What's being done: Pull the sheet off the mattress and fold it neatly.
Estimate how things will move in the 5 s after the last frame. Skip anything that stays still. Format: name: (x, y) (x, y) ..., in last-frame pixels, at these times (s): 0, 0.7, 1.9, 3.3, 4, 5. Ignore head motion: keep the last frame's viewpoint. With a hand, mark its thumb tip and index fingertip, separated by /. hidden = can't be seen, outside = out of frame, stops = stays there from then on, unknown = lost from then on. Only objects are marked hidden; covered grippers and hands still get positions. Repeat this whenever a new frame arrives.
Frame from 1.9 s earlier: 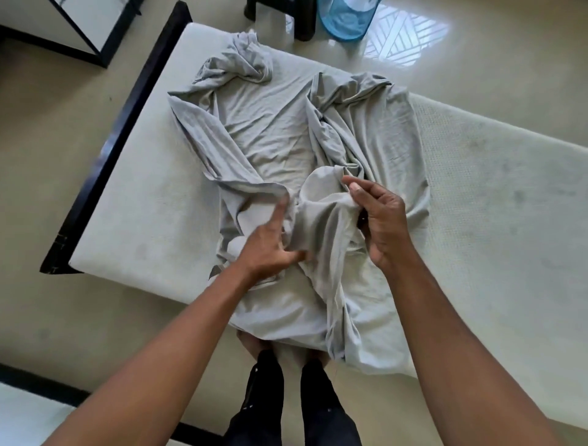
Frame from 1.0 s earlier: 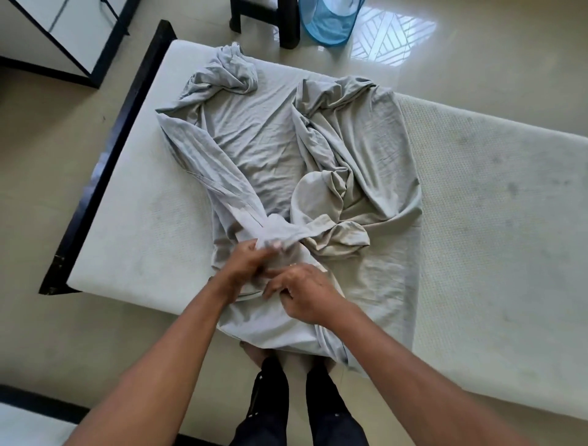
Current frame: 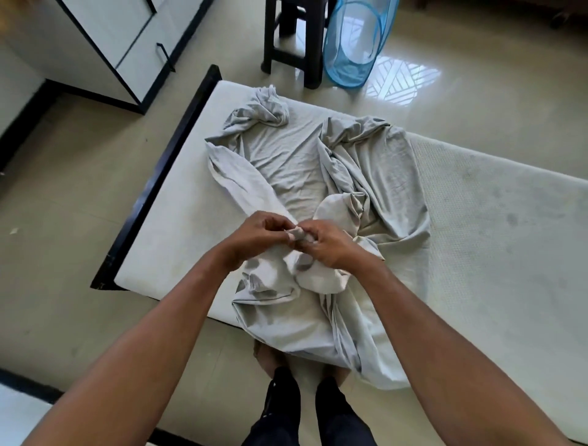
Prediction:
light grey bed sheet: (322, 225) (313, 234) (327, 212) (326, 253) (271, 210) (271, 209)
left hand: (298, 240)/(298, 237) (214, 204)/(213, 204) (290, 241)/(290, 236) (241, 247)/(241, 257) (111, 254)/(110, 259) (117, 236)/(121, 236)
right hand: (293, 246)/(291, 240) (310, 218)/(315, 202) (293, 238)/(304, 227) (251, 276)/(260, 263) (173, 277)/(180, 268) (185, 238)/(194, 234)

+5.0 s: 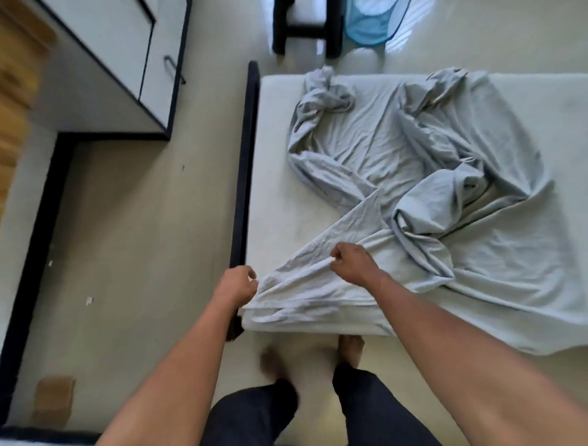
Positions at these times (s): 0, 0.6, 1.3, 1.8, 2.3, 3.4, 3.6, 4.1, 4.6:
light grey bed sheet: (427, 207) (393, 183) (397, 147) (406, 139) (399, 125) (374, 119) (372, 115) (363, 76) (348, 62)
left hand: (254, 282)/(254, 281) (285, 178)/(289, 172) (288, 92)/(292, 94) (321, 121)/(323, 119) (327, 108)/(323, 117) (261, 99)/(252, 97) (305, 85)/(295, 83) (276, 46)/(252, 49) (261, 64)/(241, 57)
right hand: (332, 265)/(333, 257) (311, 181)/(310, 173) (315, 136)/(326, 134) (388, 98)/(397, 101) (361, 82)/(369, 90) (332, 107)/(335, 115) (323, 105)/(335, 112) (286, 70)/(296, 63) (306, 92)/(306, 88)

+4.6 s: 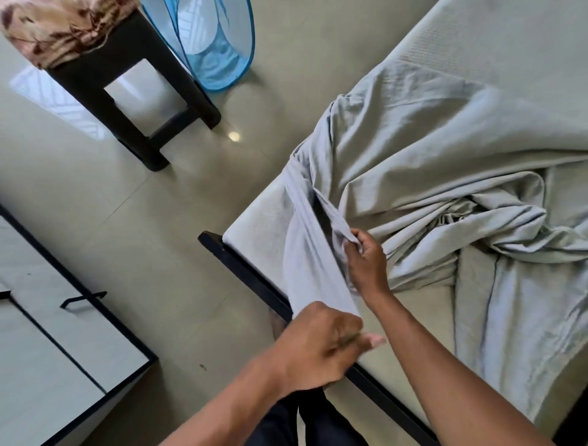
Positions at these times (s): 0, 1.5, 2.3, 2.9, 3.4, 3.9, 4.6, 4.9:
light grey bed sheet: (432, 202) (501, 225) (504, 233) (507, 224) (472, 226) (464, 213) (409, 198) (403, 194)
left hand: (381, 333)/(337, 348) (301, 207)/(300, 221) (314, 216)/(309, 242) (333, 241)/(333, 250) (304, 233)/(305, 246) (265, 219)/(259, 220) (233, 272)/(230, 264) (228, 262)/(228, 257)
right hand: (346, 240)/(341, 236) (360, 303)/(363, 305) (429, 280)/(431, 282) (414, 262)/(414, 264) (316, 287)/(323, 284) (356, 226)/(363, 234) (237, 257)/(245, 254) (231, 277)/(236, 253)

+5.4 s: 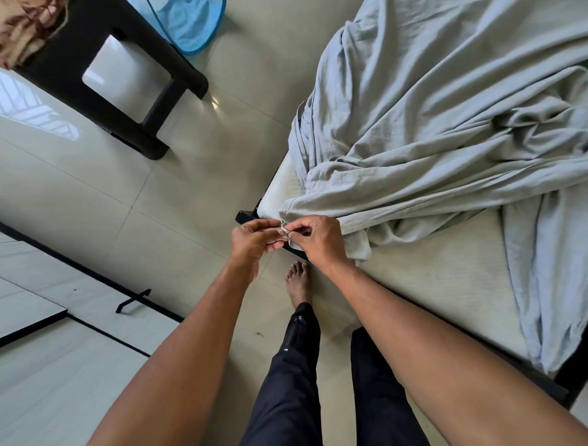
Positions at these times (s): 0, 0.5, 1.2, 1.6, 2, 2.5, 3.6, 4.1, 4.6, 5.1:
light grey bed sheet: (464, 129) (489, 132) (547, 138) (584, 180) (562, 195) outside outside (571, 170) (550, 179) outside
left hand: (283, 233)/(280, 228) (281, 229)/(280, 216) (410, 268)/(432, 262) (472, 282)/(495, 287) (516, 300)/(538, 305) (577, 321)/outside (482, 237)/(505, 229) (395, 261)/(400, 259) (390, 264)/(398, 252) (459, 236)/(457, 217)
right hand: (286, 235)/(287, 228) (326, 239)/(326, 231) (426, 284)/(428, 269) (527, 356)/(538, 350) (529, 358)/(552, 358) outside outside (544, 385)/(532, 368) (518, 343)/(523, 336) (440, 251)/(454, 231)

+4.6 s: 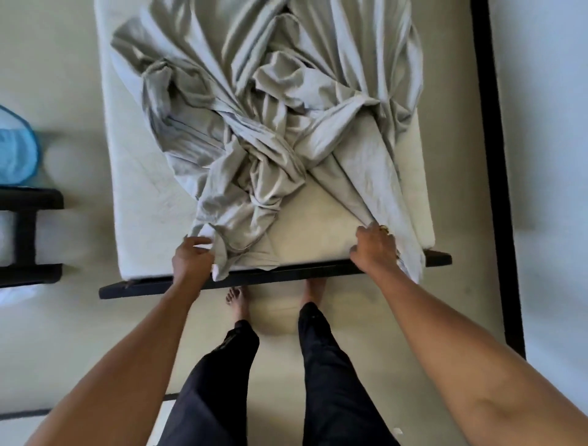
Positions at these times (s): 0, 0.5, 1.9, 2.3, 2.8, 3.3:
light grey bed sheet: (271, 120) (230, 90) (192, 73) (178, 88) (191, 103) (229, 108)
left hand: (206, 259)/(212, 245) (154, 227)/(155, 211) (18, 165)/outside (53, 229)/(70, 225) (71, 203)/(79, 200) (135, 95)/(130, 66)
right hand: (355, 249)/(360, 240) (159, 244)/(165, 222) unknown

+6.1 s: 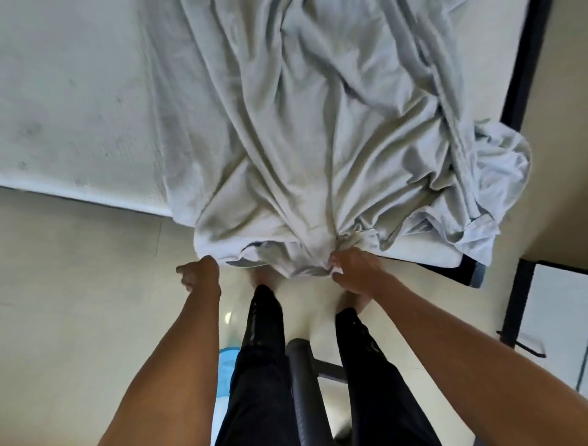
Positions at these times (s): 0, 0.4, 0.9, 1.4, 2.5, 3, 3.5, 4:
light grey bed sheet: (322, 138) (339, 89) (374, 76) (365, 55) (436, 7) outside hidden hidden
left hand: (200, 266)/(186, 271) (384, 240)/(383, 225) (441, 212)/(417, 213) (434, 148)/(413, 131) (543, 91)/(538, 87) outside unknown
right hand: (336, 275)/(331, 266) (434, 243)/(436, 211) (490, 219)/(484, 203) (472, 79)/(480, 74) outside unknown

